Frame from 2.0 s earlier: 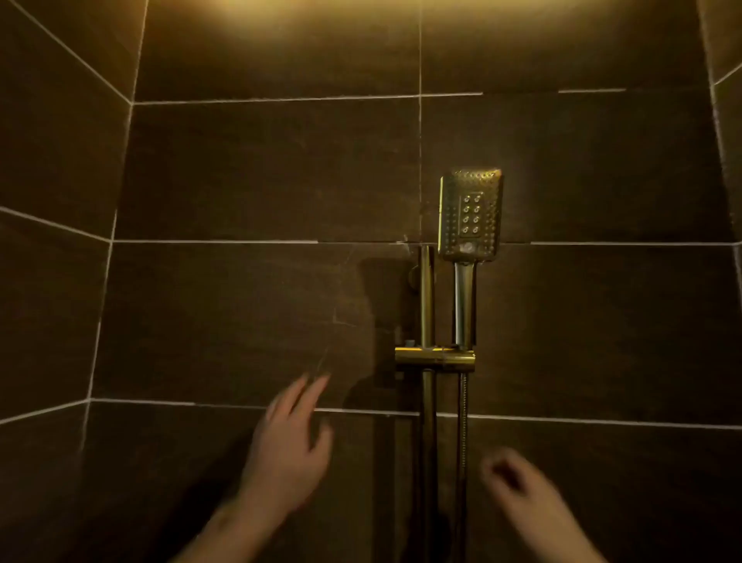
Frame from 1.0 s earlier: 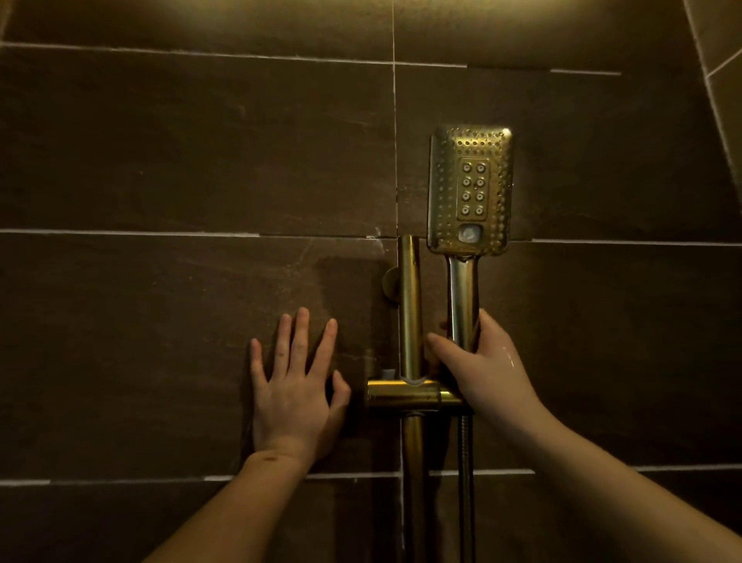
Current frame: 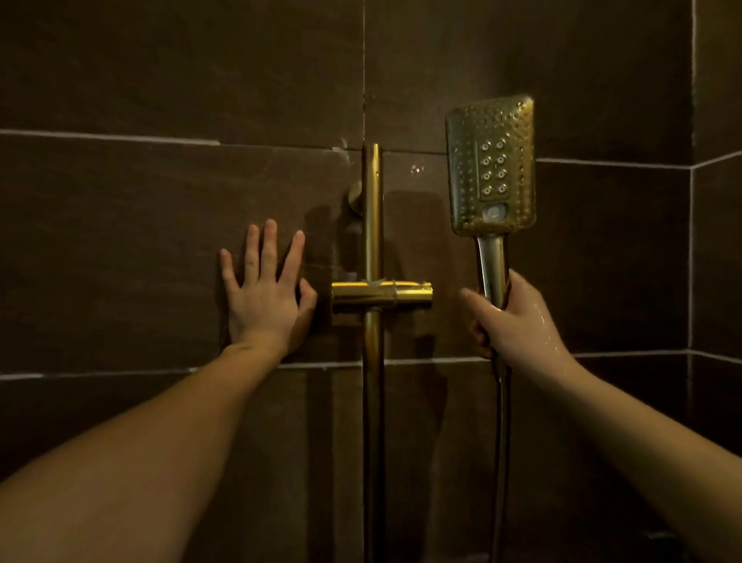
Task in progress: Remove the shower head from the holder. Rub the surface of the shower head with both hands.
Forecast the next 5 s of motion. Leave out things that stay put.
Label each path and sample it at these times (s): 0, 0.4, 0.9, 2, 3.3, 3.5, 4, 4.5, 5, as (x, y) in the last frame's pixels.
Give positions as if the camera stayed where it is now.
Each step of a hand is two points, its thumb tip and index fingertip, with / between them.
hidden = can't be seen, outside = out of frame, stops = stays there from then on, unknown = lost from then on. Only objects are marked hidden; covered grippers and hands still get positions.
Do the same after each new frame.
metal handheld shower head: (495, 201) (581, 522) outside outside hidden outside hidden outside outside
flexible metal shower hose: (502, 470) outside hidden hidden hidden hidden hidden hidden hidden
left hand: (303, 282)/(295, 236) (288, 488)/(283, 435) outside outside outside outside outside outside outside
right hand: (463, 291)/(470, 291) outside outside unknown

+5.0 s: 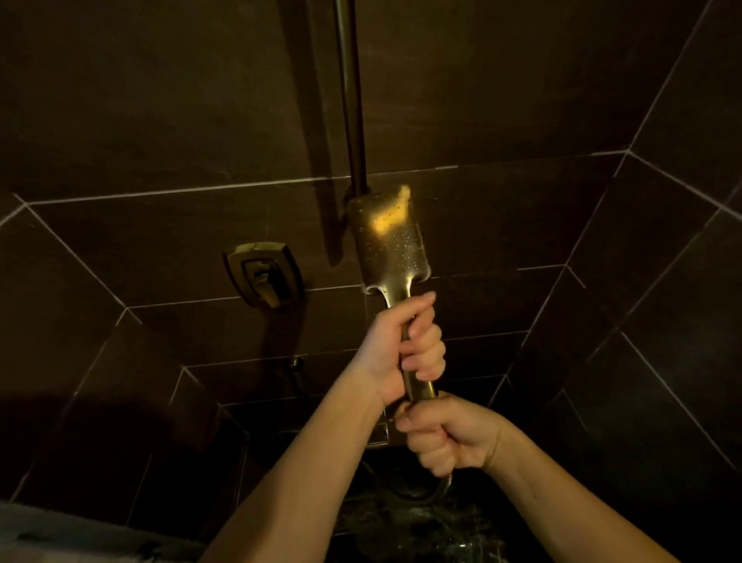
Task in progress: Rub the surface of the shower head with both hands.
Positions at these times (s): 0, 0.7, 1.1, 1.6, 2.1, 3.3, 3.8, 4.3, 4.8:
metal handheld shower head: (393, 262) (363, 243) (384, 236) (333, 249) (316, 256) (334, 239) (364, 224) (362, 230) (335, 96)
flexible metal shower hose: (438, 493) (451, 484) (454, 465) (431, 469) (439, 499) (413, 471) (414, 470) (414, 470) (431, 300)
left hand: (436, 297)/(420, 334) (434, 271)/(440, 304) (433, 282)/(426, 291) (402, 252)/(399, 296) (395, 272)/(433, 285) (389, 261)/(396, 287) (388, 256)/(418, 277) (406, 276)/(393, 265) (379, 155)/(377, 159)
right hand: (388, 420)/(427, 417) (398, 418)/(436, 416) (411, 390)/(420, 399) (408, 381)/(417, 394) (382, 426)/(427, 423) (379, 395)/(387, 410) (372, 390)/(392, 401) (373, 390)/(381, 396) (416, 221)/(416, 217)

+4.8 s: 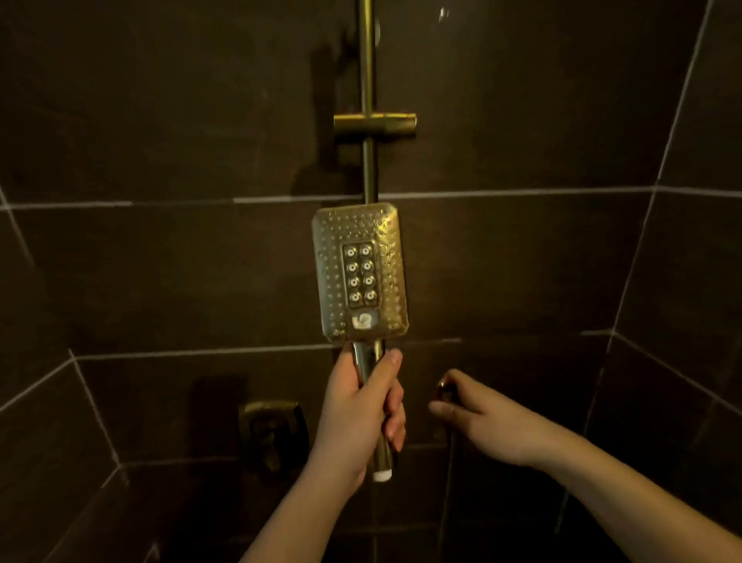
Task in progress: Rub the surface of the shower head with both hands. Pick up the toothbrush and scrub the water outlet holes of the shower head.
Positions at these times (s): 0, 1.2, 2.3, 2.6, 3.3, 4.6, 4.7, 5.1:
metal handheld shower head: (364, 310) (325, 175) (352, 258) (392, 428) outside outside outside outside
flexible metal shower hose: (446, 493) (408, 264) (400, 482) stops
left hand: (398, 355)/(395, 357) (368, 220)/(364, 221) (390, 300)/(385, 305) (425, 492)/(417, 490) outside outside outside outside
right hand: (429, 404)/(428, 398) (411, 92)/(410, 80) (433, 184)/(441, 161) (518, 484)/(509, 462) unknown

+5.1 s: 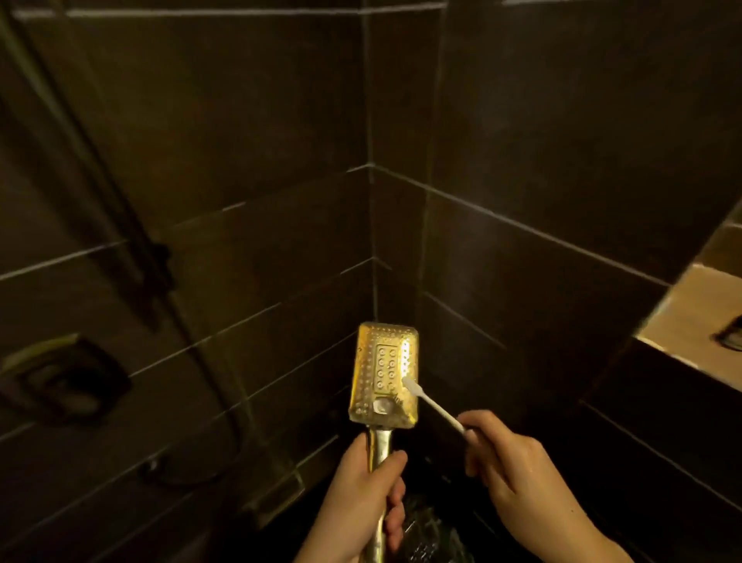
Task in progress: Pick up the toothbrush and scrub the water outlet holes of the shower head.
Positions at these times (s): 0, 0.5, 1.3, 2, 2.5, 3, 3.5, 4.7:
metal handheld shower head: (384, 398) (344, 455) (356, 439) (361, 438) (360, 435) (365, 436) (365, 444) (386, 467)
white toothbrush: (452, 421) (366, 398) (361, 436) (377, 413) (390, 395) (387, 406) (379, 421) (395, 478)
left hand: (406, 457)/(401, 449) (355, 511)/(337, 480) (360, 493)/(322, 427) (364, 490)/(326, 421) (362, 482)/(326, 419) (367, 485)/(332, 414) (368, 491)/(334, 420) (367, 533)/(357, 434)
right hand: (464, 433)/(448, 434) (388, 428)/(360, 376) (408, 467)/(355, 420) (424, 445)/(375, 401) (434, 432)/(388, 383) (431, 440)/(382, 395) (425, 464)/(378, 410) (460, 465)/(386, 459)

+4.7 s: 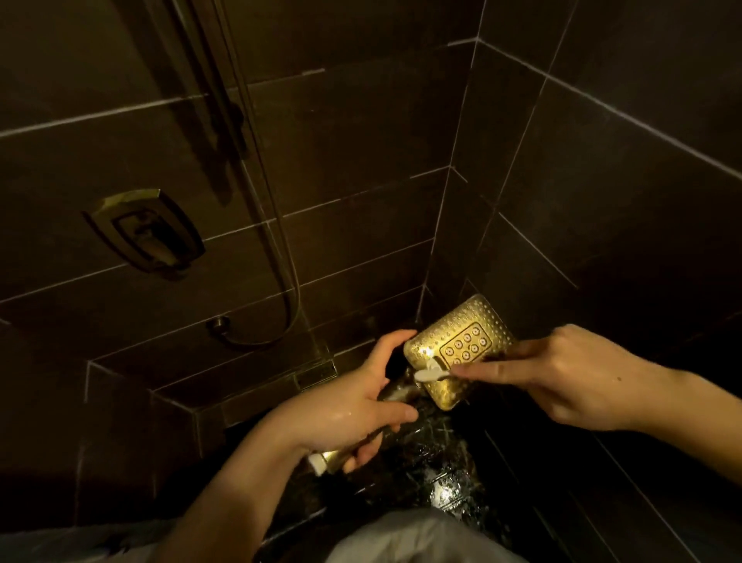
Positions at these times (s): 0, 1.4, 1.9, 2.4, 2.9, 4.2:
metal handheld shower head: (445, 360) (430, 344) (395, 296) (361, 284) (359, 293) (354, 270)
white toothbrush: (450, 373) (429, 330) (432, 299) (430, 312) (418, 317) (381, 286)
left hand: (414, 409)/(421, 323) (397, 389)/(407, 301) (418, 341)/(374, 285) (393, 329)/(341, 280) (391, 340)/(336, 289) (386, 327)/(329, 263)
right hand: (525, 378)/(448, 352) (500, 326)/(422, 309) (477, 364)/(437, 292) (468, 385)/(438, 304) (446, 394)/(419, 308) (427, 346)/(386, 278)

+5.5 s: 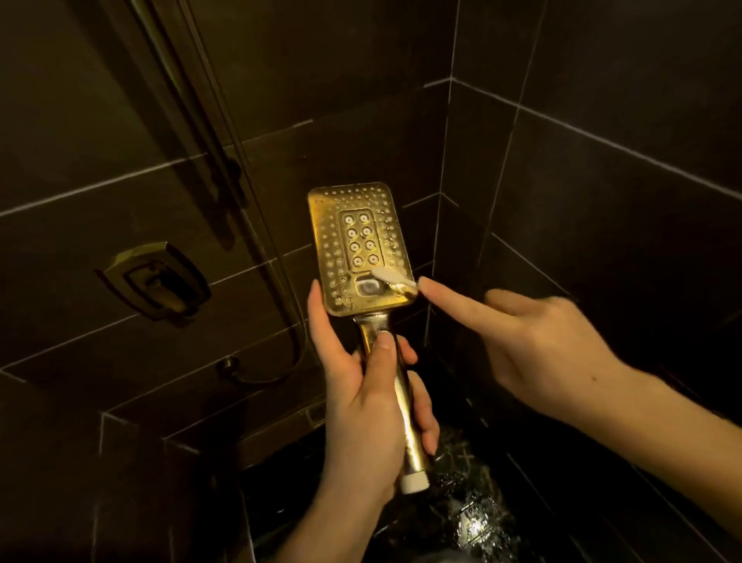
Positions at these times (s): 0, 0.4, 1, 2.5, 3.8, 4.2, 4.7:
metal handheld shower head: (366, 276) (394, 314) (405, 329) (427, 347) (429, 373) (416, 374) (395, 364)
white toothbrush: (416, 286) (466, 318) (484, 315) (499, 321) (493, 322) (470, 339) (406, 317)
left hand: (389, 331)/(335, 261) (403, 366)/(353, 282) (417, 405)/(364, 311) (422, 429)/(379, 329) (427, 431)/(401, 362) (425, 425)/(380, 357) (409, 410)/(367, 358)
right hand: (484, 327)/(422, 277) (557, 335)/(467, 288) (539, 333)/(437, 282) (596, 352)/(513, 309) (548, 373)/(499, 307) (512, 400)/(476, 327) (428, 362)/(423, 299)

